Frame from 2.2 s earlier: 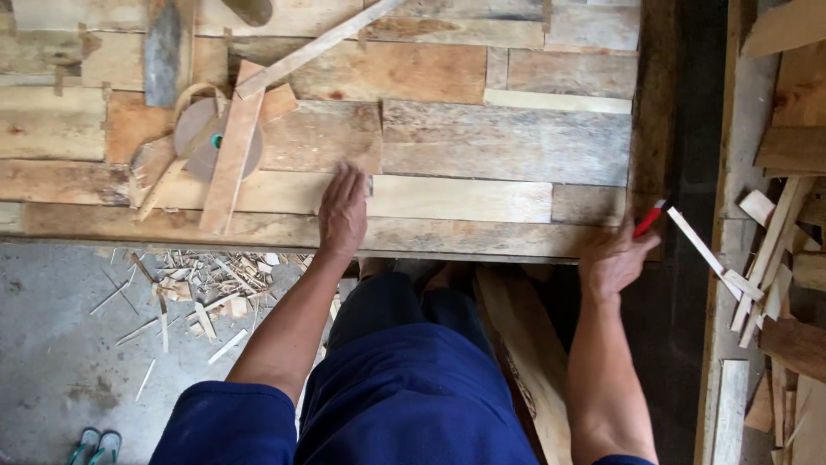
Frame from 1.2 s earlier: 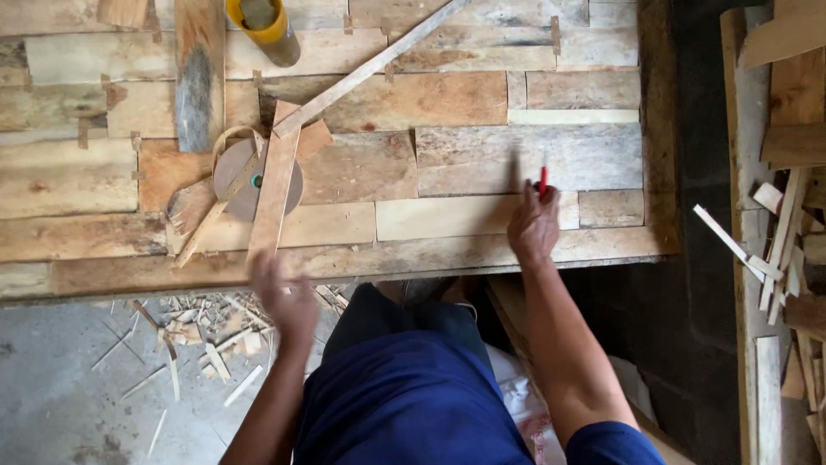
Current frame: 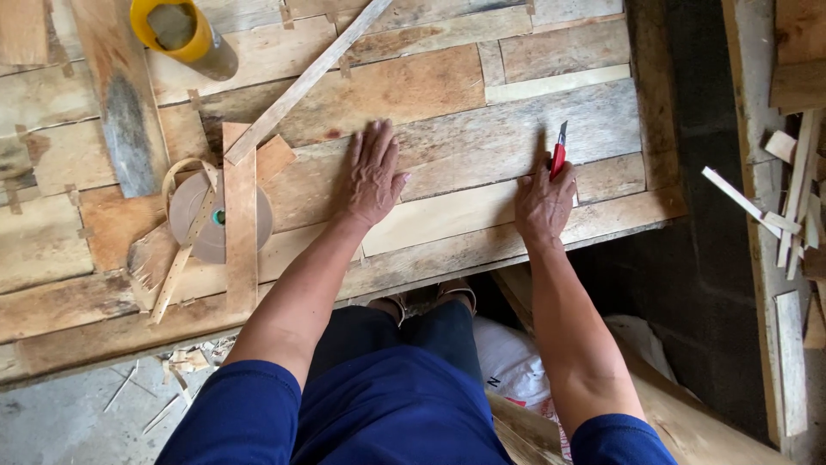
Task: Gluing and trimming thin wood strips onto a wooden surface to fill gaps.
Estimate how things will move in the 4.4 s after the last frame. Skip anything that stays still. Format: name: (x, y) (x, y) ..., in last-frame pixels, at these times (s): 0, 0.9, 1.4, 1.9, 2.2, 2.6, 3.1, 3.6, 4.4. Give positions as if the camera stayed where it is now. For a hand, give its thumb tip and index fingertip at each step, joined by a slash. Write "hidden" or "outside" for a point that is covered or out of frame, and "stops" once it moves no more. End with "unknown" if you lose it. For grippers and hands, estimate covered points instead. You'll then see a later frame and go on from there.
red utility knife: (559, 155) (528, 90) (528, 93) (642, 140) (658, 130) (656, 128) (655, 132) (659, 136) (670, 174)
left hand: (407, 172)/(393, 132) (417, 180)/(397, 133) (414, 178)/(396, 133) (418, 178)/(397, 129) (419, 178)/(399, 130) (420, 181)/(398, 132) stops
right hand: (528, 179)/(549, 155) (515, 125)/(513, 97) (513, 122)/(515, 96) (611, 143)/(618, 135) (623, 144)/(643, 128) (616, 144)/(640, 125) (616, 144)/(638, 134) (619, 156)/(641, 138) (630, 185)/(651, 173)

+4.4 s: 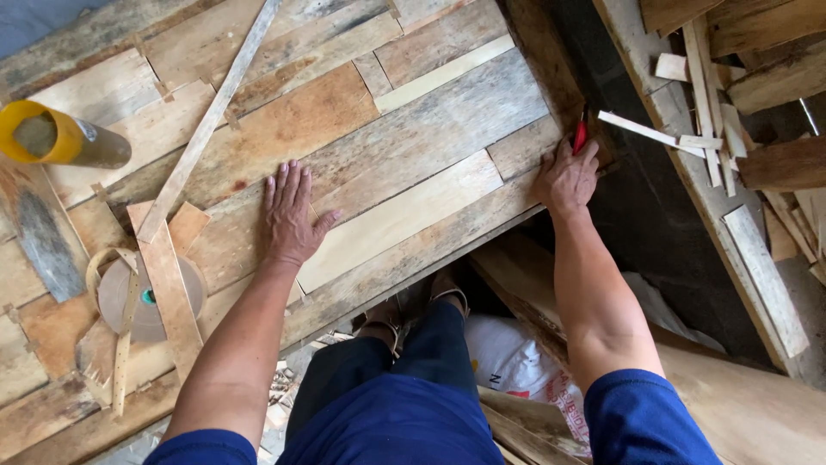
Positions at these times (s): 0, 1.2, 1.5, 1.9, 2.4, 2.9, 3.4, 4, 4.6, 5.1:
red utility knife: (581, 133) (454, 209) (420, 211) (426, 210) (427, 196) (426, 198) (418, 208) (414, 218) (412, 218) (405, 222)
wide orange-brown veneer strip: (167, 289) (167, 289) (167, 289) (167, 281) (156, 281) (105, 274) (22, 293) (6, 302) stops
long thin pale wood strip: (214, 111) (214, 111) (214, 111) (214, 111) (214, 111) (214, 111) (214, 111) (208, 99) (150, 141) outside
left hand: (340, 211)/(304, 167) (322, 329)/(281, 302) (252, 321)/(203, 317) (195, 309)/(146, 310) (175, 311)/(150, 303) (89, 283)/(96, 277) (95, 236)/(86, 223) (176, 192)/(174, 184) (158, 193)/(162, 195) (68, 260)/(67, 264)
right hand: (548, 154)/(565, 136) (455, 232)/(456, 196) (429, 231)/(429, 204) (434, 232)/(433, 200) (437, 219)/(439, 189) (433, 223)/(437, 192) (422, 229)/(428, 202) (418, 237)/(423, 210) (416, 239)/(424, 211) (414, 241)/(410, 213)

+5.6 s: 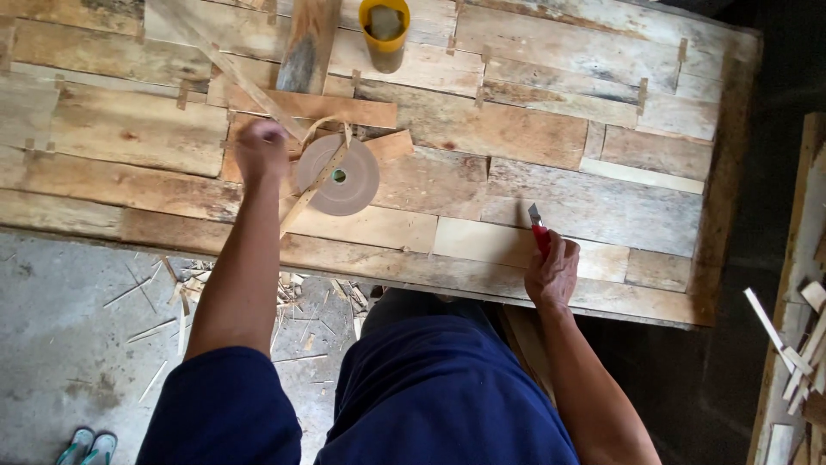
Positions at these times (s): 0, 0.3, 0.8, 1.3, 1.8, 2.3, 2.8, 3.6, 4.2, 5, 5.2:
red utility knife: (541, 234) (531, 233) (533, 228) (478, 192) (413, 171) (405, 167) (402, 166) (387, 167) (517, 223) (583, 249) (583, 249)
strip of perforated brown tape: hidden hidden hidden hidden hidden hidden hidden (339, 207) (286, 182) (384, 184) (451, 173)
left hand: (271, 129)/(277, 131) (341, 145)/(336, 139) (334, 124)/(336, 121) (312, 126)/(314, 113) (349, 160)/(351, 132) (366, 168)/(371, 139) (369, 174)/(375, 143) (361, 179)/(369, 150) (276, 162)/(276, 133) (378, 149)/(373, 143) (449, 165)/(446, 156)
right hand: (537, 252)/(550, 231) (530, 252)/(541, 228) (531, 248)/(542, 222) (485, 211)/(489, 185) (433, 184)/(424, 162) (429, 183)/(417, 154) (421, 177)/(405, 156) (412, 169)/(397, 162) (526, 238)/(512, 223) (523, 211)/(523, 203) (467, 184)/(452, 169)

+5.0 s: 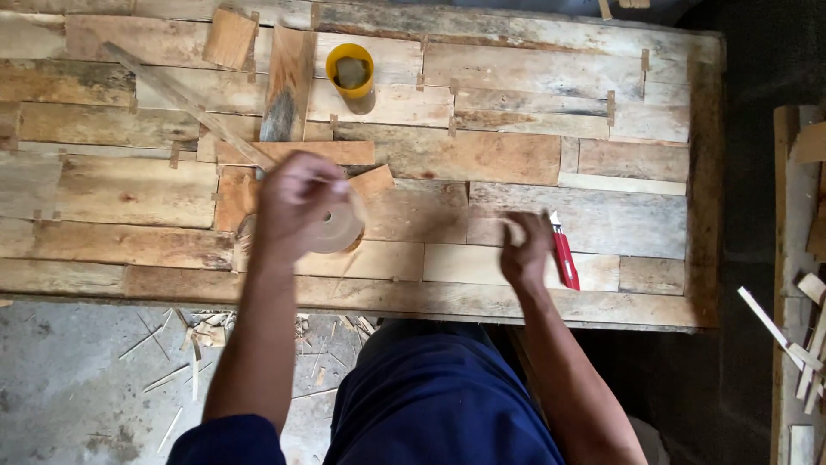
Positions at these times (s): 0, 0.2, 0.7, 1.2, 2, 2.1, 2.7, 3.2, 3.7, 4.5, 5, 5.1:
strip of perforated brown tape: (354, 213) (419, 195) (421, 183) (415, 187) (420, 199) (421, 195) (417, 176) (403, 137) (313, 40) (337, 66) (370, 93) (379, 78)
left hand: (344, 181)/(338, 177) (415, 188)/(410, 181) (422, 190)/(411, 162) (396, 177)/(380, 162) (417, 183)/(402, 152) (421, 185)/(404, 148) (388, 134)/(362, 95) (375, 92)/(363, 73) (267, 6)/outside (363, 84)/(320, 93) (359, 79)/(321, 92) (360, 78)/(321, 92)
right hand: (504, 223)/(503, 215) (438, 203)/(423, 191) (422, 191)/(419, 192) (448, 201)/(443, 204) (428, 208)/(426, 182) (425, 208)/(418, 197) (450, 208)/(446, 212) (435, 175)/(434, 180) (373, 85)/(374, 87) (368, 88)/(378, 80) (388, 84)/(393, 75) (382, 58)/(384, 47)

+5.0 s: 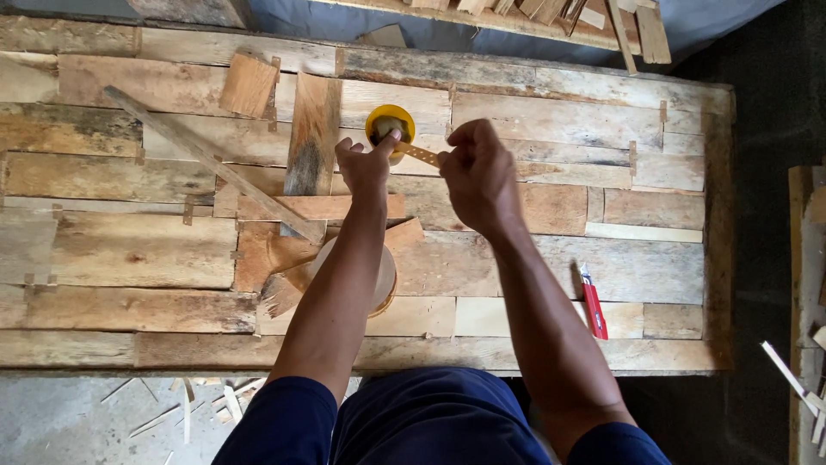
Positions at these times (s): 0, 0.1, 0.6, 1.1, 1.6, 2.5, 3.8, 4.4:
strip of perforated brown tape: (416, 152) (429, 141) (361, 40) (376, 121) (423, 154) (385, 145) (338, 137) (393, 29)
left hand: (396, 133)/(350, 141) (396, 132)/(350, 141) (358, 132)/(350, 134) (400, 132)/(357, 146) (393, 130)/(356, 147) (360, 135)/(355, 138) (293, 122)/(297, 146) (384, 36)/(387, 44)
right hand: (450, 156)/(456, 147) (458, 140)/(462, 130) (426, 81)/(429, 79) (413, 137)/(417, 133) (466, 160)/(470, 152) (434, 132)/(425, 112) (409, 193)/(383, 137) (410, 194)/(416, 162)

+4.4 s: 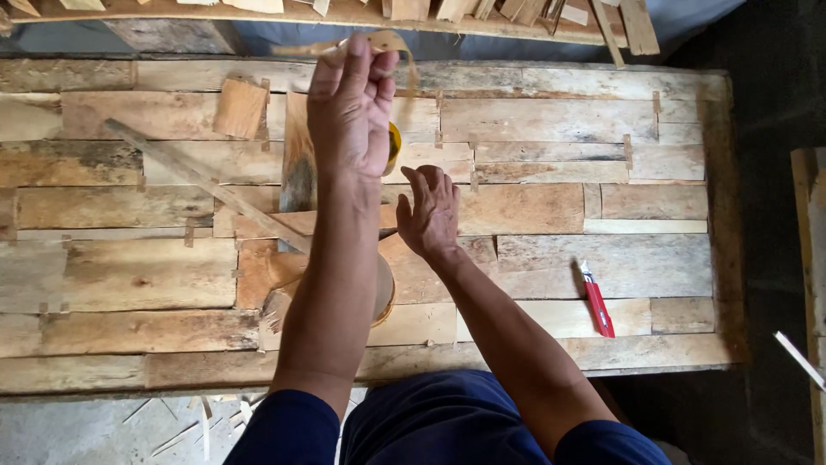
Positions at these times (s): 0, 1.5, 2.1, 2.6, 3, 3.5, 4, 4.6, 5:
strip of perforated brown tape: (368, 41) (324, 160) (241, 197) (372, 247) (418, 264) (486, 300) (490, 349) (462, 376) (457, 402)
left hand: (359, 48)/(364, 55) (283, 167)/(288, 183) (237, 184)/(226, 209) (387, 277)/(371, 275) (430, 285)/(404, 294) (497, 320)/(463, 331) (498, 366)/(474, 381) (480, 395)/(457, 414) (477, 420)/(452, 436)
right hand: (404, 199)/(408, 167) (407, 183)/(375, 136) (404, 182)/(402, 132) (396, 255)/(400, 191) (434, 243)/(420, 204) (501, 281)/(489, 252) (504, 334)/(489, 312) (476, 350)/(458, 327) (463, 389)/(443, 359)

